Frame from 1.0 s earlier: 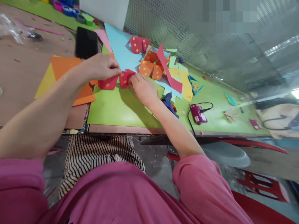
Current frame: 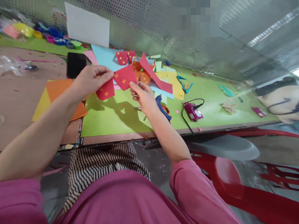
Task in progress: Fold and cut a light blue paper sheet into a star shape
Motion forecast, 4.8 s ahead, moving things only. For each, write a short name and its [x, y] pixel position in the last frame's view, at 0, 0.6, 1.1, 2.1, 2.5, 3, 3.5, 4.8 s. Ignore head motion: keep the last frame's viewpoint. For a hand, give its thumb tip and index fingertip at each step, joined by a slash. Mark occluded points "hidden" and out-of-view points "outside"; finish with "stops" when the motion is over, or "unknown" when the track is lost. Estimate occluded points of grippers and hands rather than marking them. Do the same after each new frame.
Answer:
light blue paper sheet: [106, 58] [106, 58] [106, 58] [106, 58] [106, 58] [106, 58] [106, 58] [114, 60]
red paper cutout with yellow dots: [115, 82] [116, 84] [114, 85] [111, 58] [115, 62] stops
orange paper sheet: [63, 96] [63, 96] [63, 96] [63, 96] [63, 96] [63, 96] hidden [53, 88]
left hand: [112, 74]/[113, 78] [112, 75]/[111, 79] [111, 76]/[110, 80] [91, 73]/[93, 79] [63, 51]/[60, 59] [78, 118]/[75, 112] unknown
right hand: [128, 81]/[132, 88] [126, 84]/[129, 90] [129, 85]/[129, 92] [122, 56]/[122, 54] [129, 92]/[131, 97] [129, 129]/[133, 137] [148, 104]/[146, 107] [127, 60]/[129, 66]

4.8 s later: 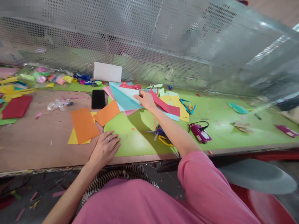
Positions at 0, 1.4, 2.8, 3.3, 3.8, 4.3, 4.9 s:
light blue paper sheet: [125, 98] [109, 129] [114, 131] [115, 130] [114, 130] [113, 127] [116, 128]
blue glue gun: [161, 131] [171, 125] stops
yellow-handled scissors: [162, 138] [167, 130] stops
left hand: [119, 142]/[120, 140] [110, 150]/[116, 149] [113, 128]/[106, 129] [114, 128]/[107, 129] [114, 127]/[109, 127] [124, 131]/[120, 128] [133, 140]/[124, 124]
right hand: [134, 94]/[137, 98] [167, 133]/[172, 121] [145, 145]/[148, 149] [145, 143]/[149, 148] [144, 143]/[149, 147] [144, 143]/[149, 145] [151, 149]/[151, 146]

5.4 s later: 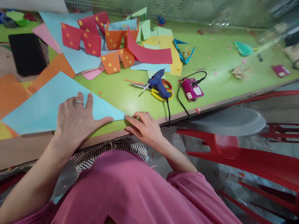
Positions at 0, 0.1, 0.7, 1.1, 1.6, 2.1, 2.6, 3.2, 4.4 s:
light blue paper sheet: [60, 103] [61, 102] [63, 99] [61, 99] [60, 101] [60, 103] [60, 103] [60, 104] [84, 99]
left hand: [109, 114]/[91, 92] [111, 115]/[92, 91] [111, 114]/[92, 92] [111, 111]/[94, 91] [113, 113]/[92, 91] [112, 111]/[90, 92] [112, 111]/[91, 92] [113, 110]/[91, 91] [126, 144]/[112, 111]
right hand: [127, 127]/[125, 117] [129, 127]/[127, 117] [127, 121]/[129, 117] [124, 116]/[126, 116] [125, 114]/[127, 116] [125, 114]/[128, 116] [132, 114]/[126, 110] [125, 122]/[121, 112] [134, 118]/[130, 112]

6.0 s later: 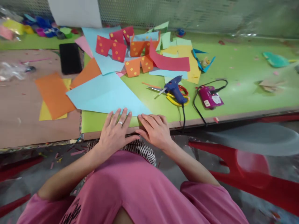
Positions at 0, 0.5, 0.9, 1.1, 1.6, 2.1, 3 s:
light blue paper sheet: [107, 96] [109, 98] [100, 99] [96, 100] [97, 111] [103, 109] [111, 92]
left hand: [138, 135]/[131, 112] [103, 131]/[90, 105] [108, 127]/[109, 112] [117, 129]/[116, 118] [108, 129]/[113, 122] [65, 124]/[66, 108] [103, 86]/[102, 89]
right hand: [135, 130]/[138, 116] [137, 125]/[138, 115] [130, 132]/[131, 124] [132, 136]/[133, 124] [144, 134]/[141, 134] [164, 99]/[161, 100] [130, 87]/[132, 87]

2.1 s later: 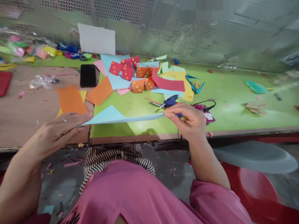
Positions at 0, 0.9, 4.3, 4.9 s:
light blue paper sheet: [117, 117] [125, 105] [109, 114] [126, 119]
left hand: [82, 127]/[90, 114] [124, 101]/[118, 102] [96, 122]/[101, 110] [100, 131]/[103, 131]
right hand: [164, 113]/[162, 113] [140, 102]/[140, 102] [138, 124]/[131, 104] [143, 124]/[136, 121]

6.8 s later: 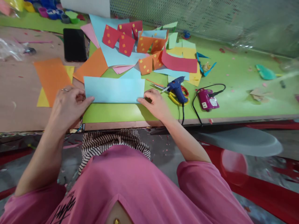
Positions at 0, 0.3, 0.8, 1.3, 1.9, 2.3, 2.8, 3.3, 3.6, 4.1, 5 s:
right hand: [136, 97]/[144, 102] [136, 98]/[143, 103] [136, 98]/[144, 102] [136, 97]/[143, 101] [136, 98]/[143, 101] [126, 109]/[125, 100] [141, 108]/[144, 103] [143, 102]/[138, 100] [142, 103]/[139, 101] [137, 106]/[134, 102] [134, 103]/[137, 88]

